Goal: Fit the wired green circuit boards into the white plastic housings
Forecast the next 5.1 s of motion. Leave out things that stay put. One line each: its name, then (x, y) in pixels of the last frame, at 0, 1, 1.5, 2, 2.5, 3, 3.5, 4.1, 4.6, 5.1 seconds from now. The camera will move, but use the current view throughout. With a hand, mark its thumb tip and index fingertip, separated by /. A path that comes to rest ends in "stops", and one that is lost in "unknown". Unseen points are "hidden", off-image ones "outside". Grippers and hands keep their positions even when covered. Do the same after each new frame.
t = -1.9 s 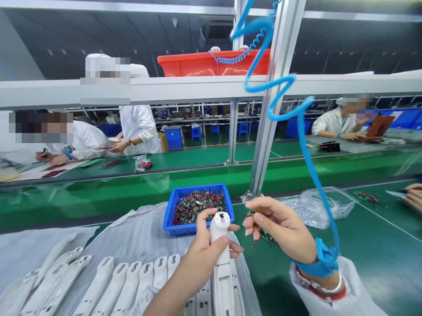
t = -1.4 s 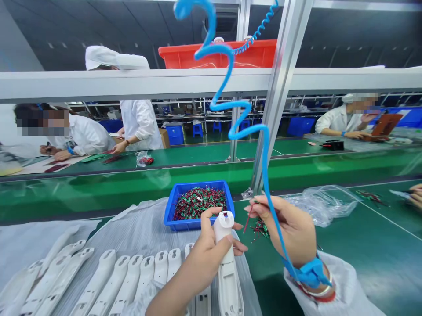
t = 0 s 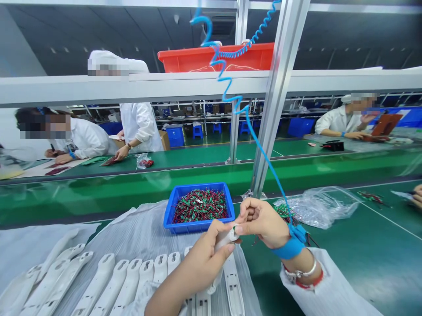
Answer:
white plastic housing: (220, 256) (228, 254) (261, 277) (325, 262) (357, 255) (357, 255) (357, 255) (357, 255) hidden hidden
white plastic housing: (233, 283) (233, 283) (233, 283) (235, 280) (239, 306) (224, 282) (220, 244) (220, 249) (218, 247) (212, 250)
wired green circuit board: (235, 231) (227, 241) hidden hidden hidden hidden hidden hidden hidden hidden
wired green circuit board: hidden hidden hidden hidden hidden (214, 199) (228, 194) (217, 209) (219, 208) (226, 217)
left hand: (231, 244)/(234, 230) (218, 258)/(240, 263) (243, 243)/(229, 214) (236, 253)/(235, 240) (255, 291)/(256, 274) (232, 234)/(226, 224) (220, 216)/(210, 208) (224, 219)/(213, 210) (225, 223)/(219, 214) (224, 229)/(225, 219)
right hand: (235, 233)/(242, 217) (234, 263)/(222, 213) (259, 228)/(255, 194) unknown

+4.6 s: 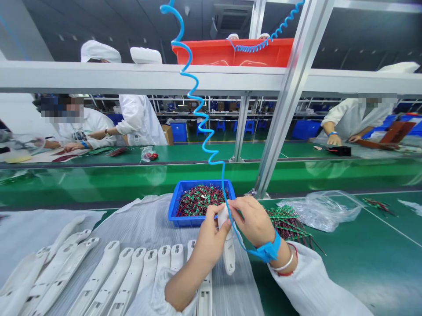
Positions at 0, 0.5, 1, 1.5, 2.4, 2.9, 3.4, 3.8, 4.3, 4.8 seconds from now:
white plastic housing: (228, 241) (223, 243) (222, 249) (221, 250) (379, 268) (373, 263) (364, 257) stops
white plastic housing: (205, 291) (205, 291) (205, 291) (205, 291) (207, 283) (244, 279) (231, 280) (230, 258) (222, 239) (223, 243)
wired green circuit board: (226, 204) (233, 214) (231, 215) (231, 218) hidden hidden hidden hidden hidden hidden
wired green circuit board: hidden hidden hidden hidden hidden hidden hidden (228, 187) (231, 196) (223, 206)
left hand: (231, 219)/(225, 210) (229, 225)/(232, 215) (227, 227)/(230, 219) (224, 228)/(228, 221) (220, 245)/(217, 240) (233, 237)/(225, 232) (238, 229)/(233, 226) (225, 222)/(220, 214) (226, 212)/(216, 206) (229, 217)/(220, 210)
right hand: (232, 207)/(228, 205) (234, 213)/(245, 196) (232, 215)/(244, 203) (232, 219)/(240, 207) (321, 217)/(340, 214) (279, 202)/(281, 202) unknown

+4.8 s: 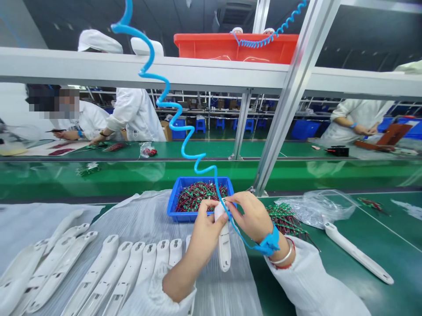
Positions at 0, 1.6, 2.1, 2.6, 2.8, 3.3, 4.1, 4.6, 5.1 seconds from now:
white plastic housing: (224, 237) (229, 245) (295, 248) (355, 250) (378, 251) stops
white plastic housing: (190, 294) (190, 294) (194, 267) (210, 254) (239, 257) (224, 243) (213, 214) (217, 204) (220, 205)
wired green circuit board: (223, 202) (232, 210) hidden hidden hidden hidden hidden hidden hidden
wired green circuit board: hidden hidden hidden hidden hidden (204, 191) (220, 191) (220, 194) (222, 197)
left hand: (228, 212)/(220, 205) (231, 221)/(224, 203) (195, 248)/(197, 238) (217, 216)/(213, 211) (247, 219)/(240, 212) (232, 207)/(230, 202) (214, 194)/(207, 190) (219, 202)/(222, 192) (220, 204)/(224, 196)
right hand: (230, 204)/(227, 202) (235, 210)/(247, 196) unknown

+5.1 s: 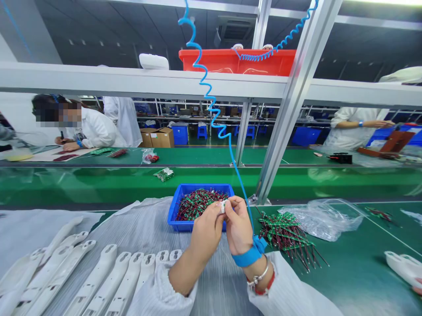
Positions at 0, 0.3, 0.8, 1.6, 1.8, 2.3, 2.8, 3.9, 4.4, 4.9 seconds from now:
white plastic housing: (222, 215) (218, 229) (217, 240) (223, 222) (225, 220) (237, 254) (378, 282) (362, 275) stops
white plastic housing: (175, 257) (175, 257) (175, 257) (175, 257) (175, 257) (175, 257) (175, 295) (206, 295) (217, 250) (211, 249)
wired green circuit board: (224, 205) (221, 203) (226, 208) (226, 212) (227, 215) (237, 225) hidden hidden hidden hidden
wired green circuit board: hidden hidden hidden hidden hidden hidden hidden (213, 193) (227, 209) (219, 218)
left hand: (222, 213)/(226, 205) (224, 210)/(222, 204) (227, 217)/(226, 209) (222, 221)/(230, 216) (223, 223)/(231, 218) (237, 231)/(234, 215) (177, 276)/(175, 251) (218, 256)/(205, 230) (210, 224)/(205, 220) (207, 225)/(203, 220)
right hand: (226, 201)/(229, 201) (224, 200)/(222, 199) (231, 207)/(227, 210) (227, 210)/(235, 209) (226, 213)/(224, 201) (237, 224)/(254, 210) (339, 223)/(341, 227) (211, 192)/(212, 191) (227, 209)/(226, 205) (219, 221)/(220, 211)

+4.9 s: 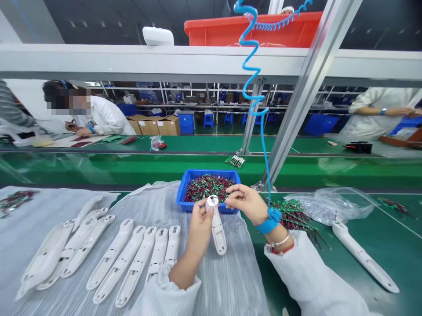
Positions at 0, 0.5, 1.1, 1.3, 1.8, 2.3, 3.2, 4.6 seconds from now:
white plastic housing: (217, 226) (217, 230) (218, 232) (218, 231) (217, 231) (221, 231) (210, 240) (210, 248)
wired green circuit board: (225, 199) (227, 205) (227, 204) (227, 205) (229, 209) (224, 208) (213, 210) (209, 217)
left hand: (213, 205)/(209, 201) (218, 209)/(214, 203) (219, 210)/(216, 204) (217, 209)/(214, 204) (217, 209)/(214, 203) (223, 216)/(221, 208) (213, 210)/(213, 213) (210, 212)/(208, 211)
right hand: (224, 202)/(226, 194) (228, 207)/(227, 204) (227, 205)/(229, 202) (229, 203)/(229, 202) (229, 211)/(231, 212) (223, 207)/(228, 206) (216, 209)/(217, 209) (215, 217)/(222, 210)

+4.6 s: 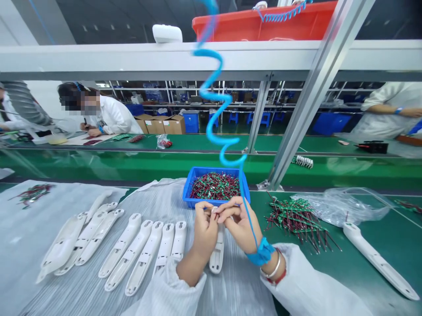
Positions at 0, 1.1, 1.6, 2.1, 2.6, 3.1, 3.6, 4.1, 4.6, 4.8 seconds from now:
white plastic housing: (217, 241) hidden hidden (415, 267) stops
white plastic housing: (178, 244) (178, 244) (182, 245) (207, 275) (228, 230) (224, 227) (224, 229) (225, 227) (227, 230) (229, 229)
wired green circuit board: hidden hidden hidden (222, 183) (235, 170) (232, 200) (236, 197) (236, 200) (229, 204) (229, 204)
left hand: (216, 207)/(214, 206) (178, 237)/(179, 223) (182, 238)/(193, 223) (217, 261)/(207, 232) (224, 209)/(220, 202) (222, 208)/(214, 199) (223, 210)/(218, 201) (223, 209)/(216, 200) (229, 217)/(223, 205) (229, 218)/(223, 207)

